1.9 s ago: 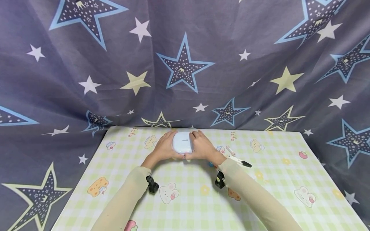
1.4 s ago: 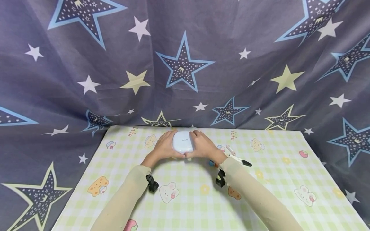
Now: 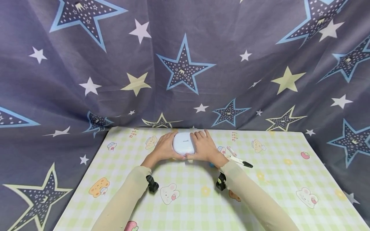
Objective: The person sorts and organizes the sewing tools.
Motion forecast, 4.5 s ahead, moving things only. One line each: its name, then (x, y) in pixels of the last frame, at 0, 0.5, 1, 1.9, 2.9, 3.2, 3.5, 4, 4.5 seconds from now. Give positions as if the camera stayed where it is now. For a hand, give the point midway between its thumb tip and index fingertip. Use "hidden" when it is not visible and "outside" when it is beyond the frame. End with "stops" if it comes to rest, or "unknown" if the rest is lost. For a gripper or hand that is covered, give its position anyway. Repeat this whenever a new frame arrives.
right hand: (183, 144) (184, 144) (184, 144) (184, 141) (186, 130) (189, 124) (192, 123) stops

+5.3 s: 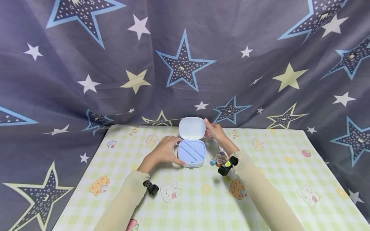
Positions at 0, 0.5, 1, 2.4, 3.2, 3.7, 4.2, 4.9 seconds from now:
right hand: (199, 123) (200, 126) (199, 128) (192, 138) (189, 149) stops

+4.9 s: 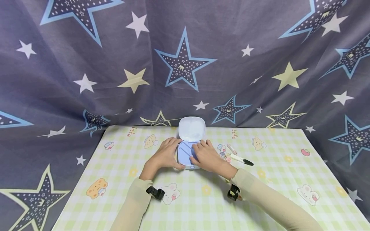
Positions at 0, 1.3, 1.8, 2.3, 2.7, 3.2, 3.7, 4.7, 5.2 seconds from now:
periwinkle inner tray: (189, 153) (189, 153) (189, 152) (190, 151) (192, 149) (198, 143) (213, 136) (240, 135) (241, 137)
right hand: (188, 152) (188, 152) (189, 151) (189, 150) (192, 147) (196, 142) (211, 135) (237, 135) (239, 137)

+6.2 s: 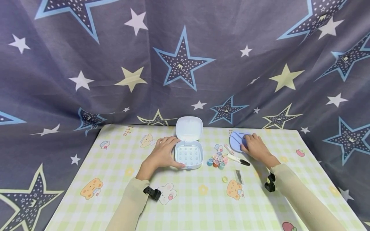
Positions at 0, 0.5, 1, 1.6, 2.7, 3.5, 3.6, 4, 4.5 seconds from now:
right hand: (238, 140) (236, 142) (236, 141) (236, 141) (213, 136) (204, 156) stops

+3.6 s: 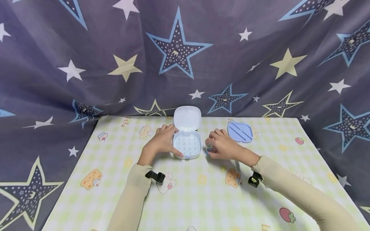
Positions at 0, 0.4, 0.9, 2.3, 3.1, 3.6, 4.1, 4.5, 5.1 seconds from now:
blue thread spool: (209, 151) (209, 151) (209, 150) (208, 148) (202, 140) (192, 137) (183, 137) (180, 139) hidden
right hand: (203, 148) (202, 149) (203, 149) (202, 149) (196, 140) (187, 137) (179, 137) (175, 139) (174, 141)

